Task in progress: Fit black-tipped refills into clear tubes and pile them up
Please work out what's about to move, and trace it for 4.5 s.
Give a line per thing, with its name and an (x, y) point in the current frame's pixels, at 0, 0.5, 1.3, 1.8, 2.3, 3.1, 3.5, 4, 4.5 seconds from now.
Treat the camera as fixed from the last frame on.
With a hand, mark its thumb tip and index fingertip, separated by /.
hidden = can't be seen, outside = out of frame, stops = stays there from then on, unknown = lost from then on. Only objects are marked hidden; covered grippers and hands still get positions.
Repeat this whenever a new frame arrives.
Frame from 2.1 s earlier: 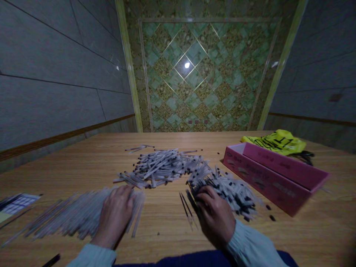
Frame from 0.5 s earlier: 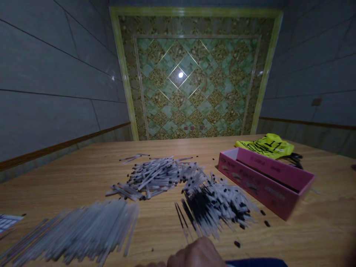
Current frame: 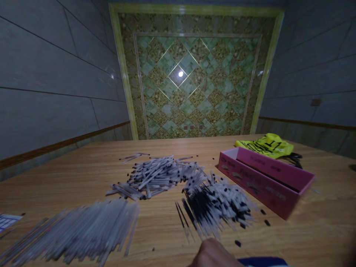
clear pen tube: hidden (116, 192) (164, 219) (165, 222) stops

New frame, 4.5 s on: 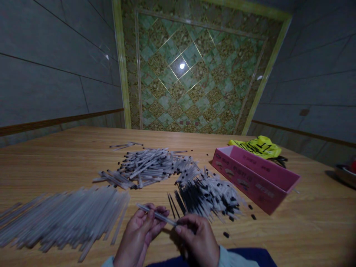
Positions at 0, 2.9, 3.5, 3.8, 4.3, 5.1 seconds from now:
clear pen tube: hidden hidden hidden hidden (156, 200) (151, 209)
left hand: (157, 211)/(154, 209) (102, 198)/(106, 191) (157, 213)/(163, 210) (154, 212)/(162, 212) (158, 203)/(163, 196) (158, 210)/(158, 207)
right hand: (175, 225)/(177, 230) (203, 183)/(205, 189) (184, 177)/(180, 174) (165, 178)/(163, 173) (171, 210)/(173, 213) (176, 216)/(173, 230)

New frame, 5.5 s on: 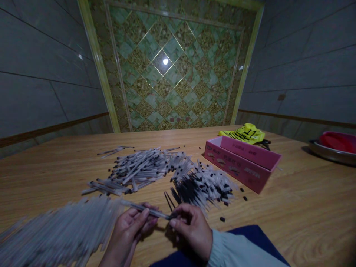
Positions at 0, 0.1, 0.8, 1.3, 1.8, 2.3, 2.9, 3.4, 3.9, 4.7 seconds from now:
black-tipped refill: hidden hidden hidden hidden hidden hidden (171, 218) (165, 232) hidden hidden
left hand: (153, 210)/(153, 207) (153, 210)/(153, 207) (152, 211)/(153, 208) (153, 210)/(152, 207) (154, 209)/(153, 207) (154, 210)/(153, 207) (150, 208)/(150, 206) (147, 205)/(148, 207) (144, 205)/(146, 200) (153, 218)/(159, 205)
right hand: (168, 221)/(172, 221) (170, 218)/(171, 224) (170, 223)/(170, 225) (170, 220)/(171, 225) (170, 221)/(172, 225) (169, 225)/(171, 223) (174, 222)/(175, 224) (177, 246)/(179, 251) (199, 205)/(200, 208) (193, 183)/(191, 185)

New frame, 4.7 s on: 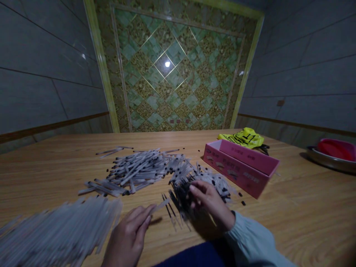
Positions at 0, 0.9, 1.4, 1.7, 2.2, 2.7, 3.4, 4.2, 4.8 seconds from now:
clear pen tube: (149, 212) (152, 225) (153, 225) (152, 227) (153, 229) (152, 227) (140, 217) hidden hidden
left hand: (150, 220)/(157, 207) (151, 233)/(164, 226) (155, 230)/(164, 228) (152, 235)/(162, 233) (160, 230)/(164, 239) (152, 235)/(162, 234) (150, 219)/(156, 213) (89, 208)/(94, 201) (139, 214)/(143, 220)
right hand: (191, 186)/(190, 188) (173, 224)/(173, 235) (172, 225)/(168, 219) (171, 217)/(170, 238) (174, 230)/(169, 226) (172, 216)/(174, 238) (207, 181)/(206, 177) (205, 183)/(204, 180) (166, 196)/(163, 195)

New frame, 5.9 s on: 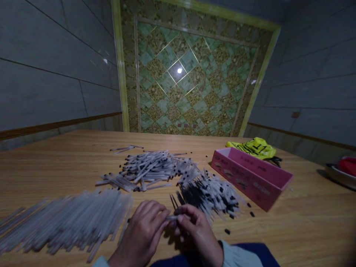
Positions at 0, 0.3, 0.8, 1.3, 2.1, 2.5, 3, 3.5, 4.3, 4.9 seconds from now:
clear pen tube: (155, 219) (154, 218) (154, 224) (155, 224) (154, 225) (153, 224) (154, 225) (155, 227) (149, 208) (158, 211)
left hand: (163, 222)/(173, 214) (159, 227)/(171, 220) (157, 230)/(162, 236) (160, 229)/(162, 237) (159, 229)/(160, 237) (156, 231)/(162, 235) (160, 230)/(162, 239) (160, 236)/(164, 242) (148, 202)/(151, 195) (157, 210)/(155, 200)
right hand: (177, 215)/(176, 215) (178, 213)/(175, 226) (177, 222)/(178, 232) (180, 224)/(171, 230) (177, 225)/(178, 244) (179, 218)/(179, 242) (179, 230)/(174, 227) (176, 233)/(180, 249) (213, 186)/(212, 182) (173, 223)/(172, 239)

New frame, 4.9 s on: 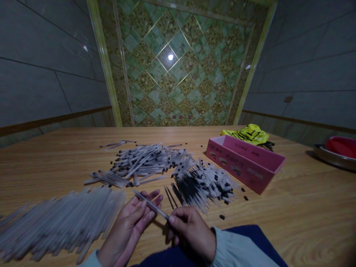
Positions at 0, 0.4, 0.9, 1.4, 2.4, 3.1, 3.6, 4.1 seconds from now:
clear pen tube: (152, 205) (153, 206) (154, 206) (154, 207) (152, 205) (144, 204) (121, 200) (98, 196)
black-tipped refill: hidden hidden hidden hidden (171, 215) (163, 228) hidden hidden
left hand: (151, 204)/(149, 194) (152, 203)/(150, 197) (153, 204)/(148, 198) (152, 205)/(147, 198) (151, 204)/(146, 197) (144, 197)/(142, 190) unknown
right hand: (167, 216)/(168, 230) (168, 215)/(169, 232) (169, 221)/(170, 222) (171, 218)/(171, 222) (170, 223)/(172, 219) (170, 243)/(171, 248) (200, 189)/(204, 194) (200, 190)/(204, 189)

